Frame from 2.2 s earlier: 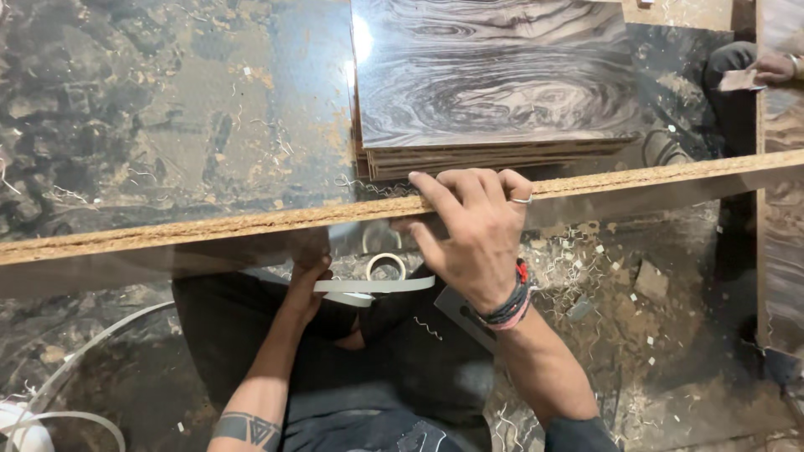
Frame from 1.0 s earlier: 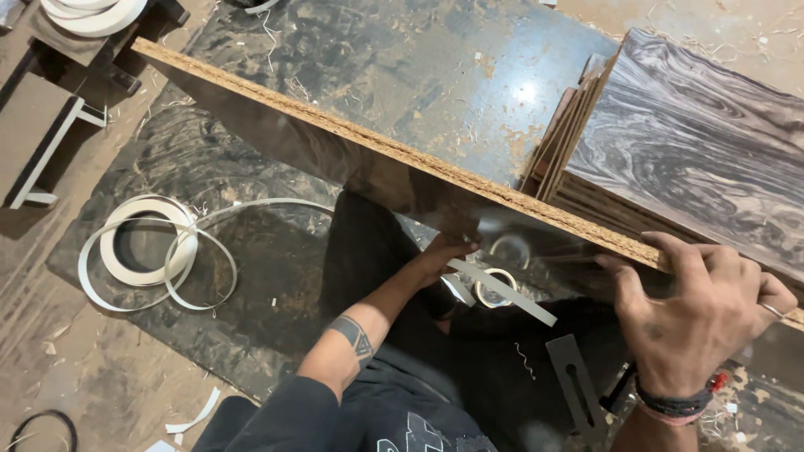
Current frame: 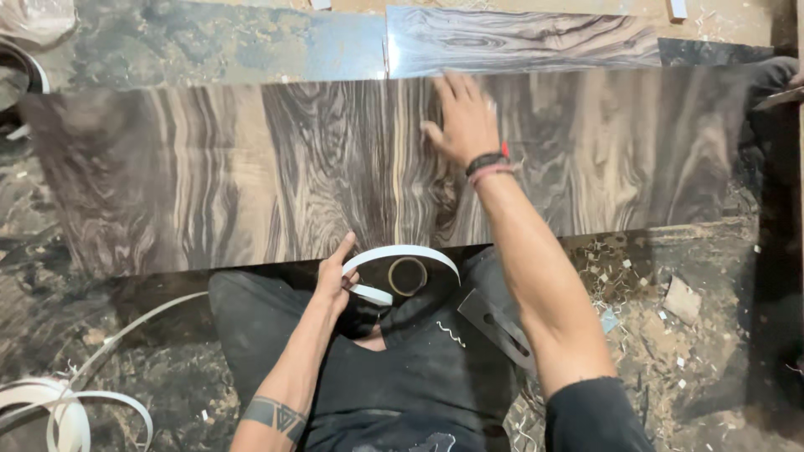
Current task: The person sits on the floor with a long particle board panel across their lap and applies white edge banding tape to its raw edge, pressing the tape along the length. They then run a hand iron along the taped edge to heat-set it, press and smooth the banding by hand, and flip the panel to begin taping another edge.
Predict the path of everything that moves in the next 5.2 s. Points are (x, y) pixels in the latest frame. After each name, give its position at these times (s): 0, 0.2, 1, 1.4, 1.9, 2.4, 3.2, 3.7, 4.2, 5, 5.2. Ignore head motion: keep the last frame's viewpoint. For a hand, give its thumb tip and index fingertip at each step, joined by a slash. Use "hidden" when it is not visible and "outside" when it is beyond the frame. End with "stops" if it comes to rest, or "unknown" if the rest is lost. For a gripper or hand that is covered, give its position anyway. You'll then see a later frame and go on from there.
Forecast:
long wood-grain particle board panel: (402, 169) (414, 169) (377, 156) (391, 158) (393, 157) (376, 155) (404, 183) (404, 188) (414, 194) (380, 233) (378, 233)
white edge banding strip: (389, 250) (390, 256) (360, 300) (364, 306) (389, 294) (400, 285) (369, 262) (363, 276) (371, 285) (381, 290) (379, 289)
left hand: (350, 233)/(343, 258) (341, 234)/(340, 250) (337, 226)/(351, 198) (342, 236)/(355, 201) (363, 232)/(372, 197) (377, 229)/(386, 197) (327, 243)/(339, 260) (329, 251)/(334, 278) (343, 254)/(343, 281) (357, 252)/(363, 254) (356, 247)/(368, 256)
right hand: (419, 123)/(437, 74) (421, 235)/(432, 175) (517, 178)/(493, 143) (513, 176)/(499, 147) (525, 173)/(509, 143) (553, 185)/(519, 139) (493, 248)/(476, 219) (451, 154)/(470, 89) (489, 146)/(513, 100) (548, 220)/(586, 198) (548, 226)/(586, 197)

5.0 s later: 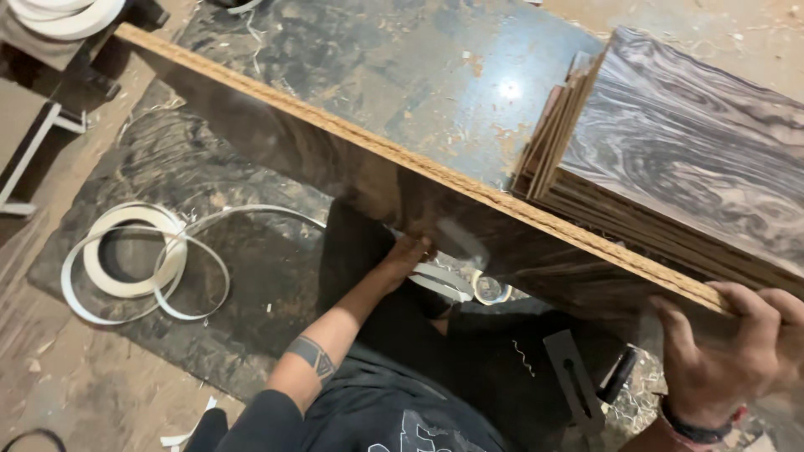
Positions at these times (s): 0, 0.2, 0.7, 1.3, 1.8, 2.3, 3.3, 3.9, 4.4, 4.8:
long wood-grain particle board panel: (471, 226) (469, 225) (468, 224) (515, 248) (518, 199) (529, 203) (507, 225) (506, 224) (477, 223) (483, 224)
white edge banding strip: (440, 276) (438, 274) (438, 274) (430, 281) (428, 275) (433, 279) (413, 235) (300, 147) (554, 263) (493, 229)
left hand: (437, 231)/(440, 235) (439, 226)/(444, 239) (434, 228)/(440, 232) (407, 228)/(416, 246) (410, 224)/(402, 246) (405, 233)/(392, 250) (393, 160)/(393, 196) (283, 110)/(302, 118) (507, 232)/(494, 219) (487, 229)/(470, 213)
right hand: (655, 304)/(716, 305) (652, 310)/(718, 305) (644, 300)/(700, 279) (606, 282)/(670, 254) (617, 212)/(693, 179) (560, 291)/(570, 260) (561, 253)/(571, 234) (547, 252)/(564, 239) (522, 239)/(520, 222) (517, 262)/(535, 235)

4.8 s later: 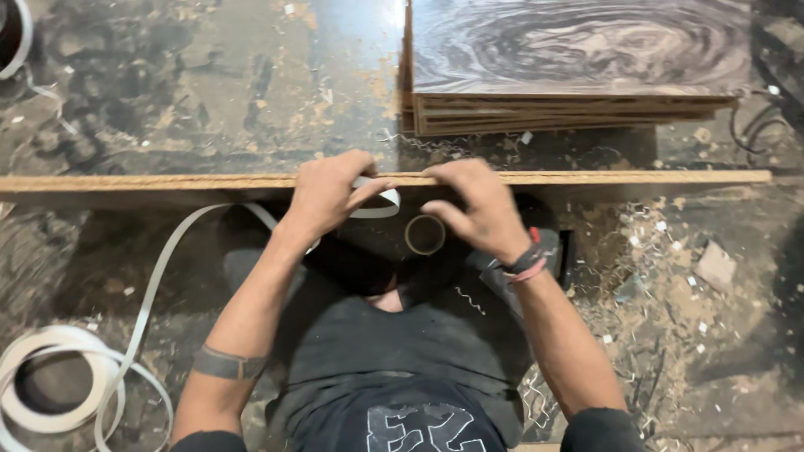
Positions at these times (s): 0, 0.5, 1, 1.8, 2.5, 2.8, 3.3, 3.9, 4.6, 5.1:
long wood-grain particle board panel: (371, 188) (380, 190) (384, 182) (395, 198) (395, 198) (395, 198) (395, 198) (395, 198) (395, 198) (390, 186)
white edge banding strip: (377, 191) (394, 300) (414, 278) stops
masking tape roll: (425, 234) (425, 234) (429, 237) (448, 260) (459, 259) (477, 253) (483, 246) (478, 238) (470, 232) (475, 215)
left hand: (391, 185)/(370, 176) (388, 283)/(376, 278) (414, 241)/(418, 238) (431, 287)/(434, 274) (453, 257)/(451, 236) (475, 255)/(473, 242) (508, 155)/(498, 152) (479, 213)/(477, 204) (469, 196)/(470, 185) (450, 199)/(471, 181)
right hand: (431, 205)/(435, 171) (457, 200)/(464, 170) (483, 190)/(485, 164) (509, 216)/(510, 213) (462, 285)/(458, 285) (472, 275)/(470, 275) (484, 246)/(476, 256) (476, 234)/(464, 240) (477, 216)/(465, 233) (483, 209)/(469, 224)

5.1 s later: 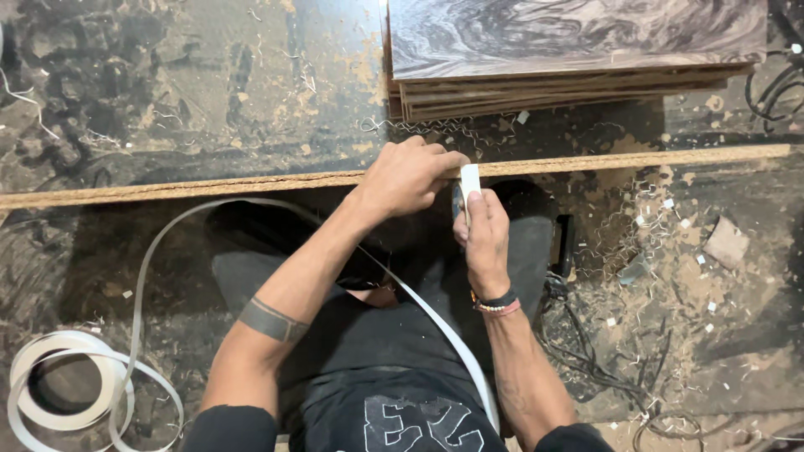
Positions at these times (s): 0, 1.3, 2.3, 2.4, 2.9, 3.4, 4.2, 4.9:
long wood-grain particle board panel: (371, 178) (392, 178) (503, 169) (499, 174) stops
masking tape roll: (466, 201) (427, 231) (461, 223) (459, 222) (450, 220) (448, 212) (448, 215) (433, 222)
left hand: (442, 185)/(463, 164) (421, 188)/(411, 167) (472, 174)/(472, 166) (456, 194)/(456, 185) (453, 194)/(450, 181) (446, 168)/(431, 165) (420, 191)/(443, 173) (452, 192)/(438, 182)
right hand: (477, 193)/(463, 210) (447, 209)/(427, 221) (461, 239)/(452, 222) (459, 240)/(450, 221) (452, 215)/(440, 214) (451, 197)/(441, 215) (455, 207)/(443, 222) (455, 195)/(442, 210)

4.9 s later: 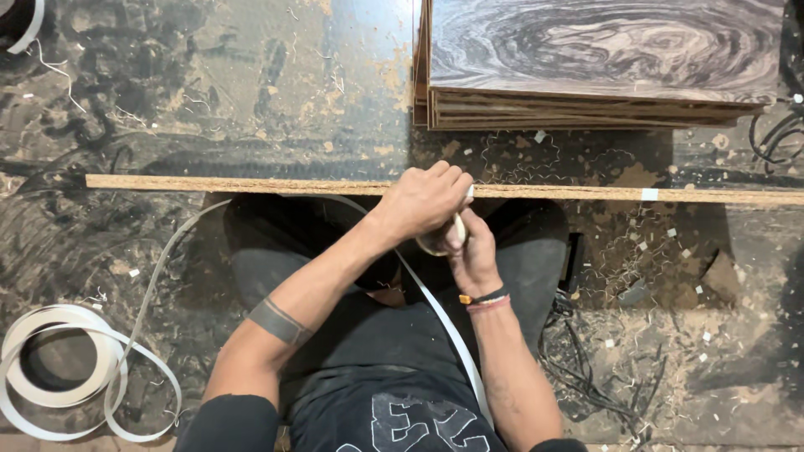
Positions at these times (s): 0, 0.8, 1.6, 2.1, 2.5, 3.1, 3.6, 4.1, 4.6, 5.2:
long wood-grain particle board panel: (515, 192) (536, 181) (601, 190) (601, 190) (601, 190) (598, 187) (599, 186) (600, 182) (599, 194) (592, 179)
white edge banding strip: (417, 279) (417, 279) (417, 279) (417, 279) (417, 279) (417, 279) (417, 279) (417, 279) (450, 327) (318, 258)
masking tape roll: (442, 231) (435, 233) (424, 224) (413, 223) (409, 224) (410, 219) (406, 222) (375, 257) (532, 274) (529, 272)
left hand: (466, 203)/(454, 191) (379, 192)/(354, 177) (426, 213)/(423, 200) (417, 159)/(412, 156) (417, 169)/(413, 160) (395, 190)/(414, 172) (420, 191)/(403, 183) (417, 189)/(401, 174) (452, 311)/(472, 291) (297, 267)/(322, 242)
right hand: (466, 207)/(453, 220) (435, 249)/(426, 231) (424, 235)/(416, 220) (416, 193)/(403, 212) (416, 194)/(401, 213) (423, 198)/(405, 217) (421, 195)/(400, 216) (391, 221)/(378, 241) (503, 297)/(519, 275) (626, 188)/(636, 173)

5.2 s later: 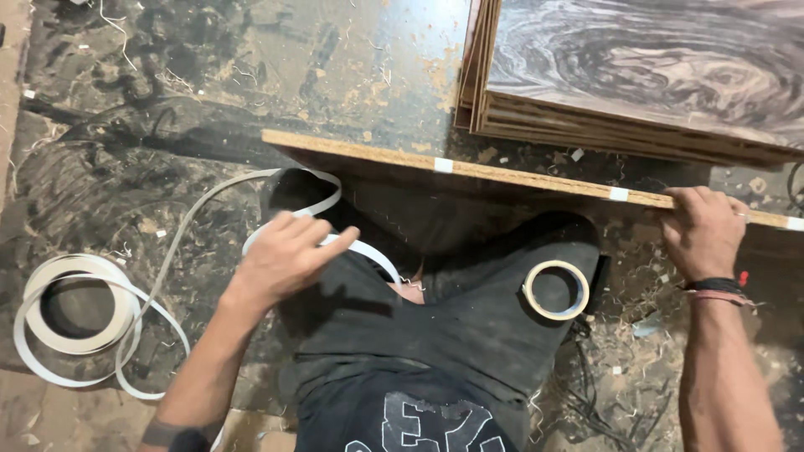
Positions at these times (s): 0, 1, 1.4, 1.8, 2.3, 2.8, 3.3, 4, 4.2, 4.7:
long wood-grain particle board panel: (622, 203) (333, 161) (287, 132) (283, 141) (285, 138) (282, 138) (294, 153) (302, 148) (299, 145) (308, 149)
white edge banding strip: (352, 245) (440, 147) (636, 180) (580, 179) (579, 178) (400, 134) (423, 152) (477, 154) (465, 149) (448, 152)
black-handled electric iron: (599, 282) (599, 282) (599, 282) (599, 282) (599, 282) (599, 282) (599, 282) (585, 284) (586, 285) (706, 248)
left hand: (324, 252)/(352, 230) (369, 169)/(366, 133) (530, 180)/(546, 156) (511, 182)/(522, 164) (506, 179)/(513, 158) (189, 93)/(175, 37) (567, 198)/(579, 187) (561, 193)/(566, 188) (562, 190)/(570, 184) (569, 191)/(574, 186)
right hand: (655, 217)/(669, 204) (555, 199)/(565, 181) (487, 198)/(503, 169) (613, 202)/(640, 197) (601, 194)/(608, 174) (604, 197)/(610, 180) (604, 202)/(606, 184) (581, 250)/(571, 260) (594, 246)/(588, 263) (750, 217)/(732, 233)

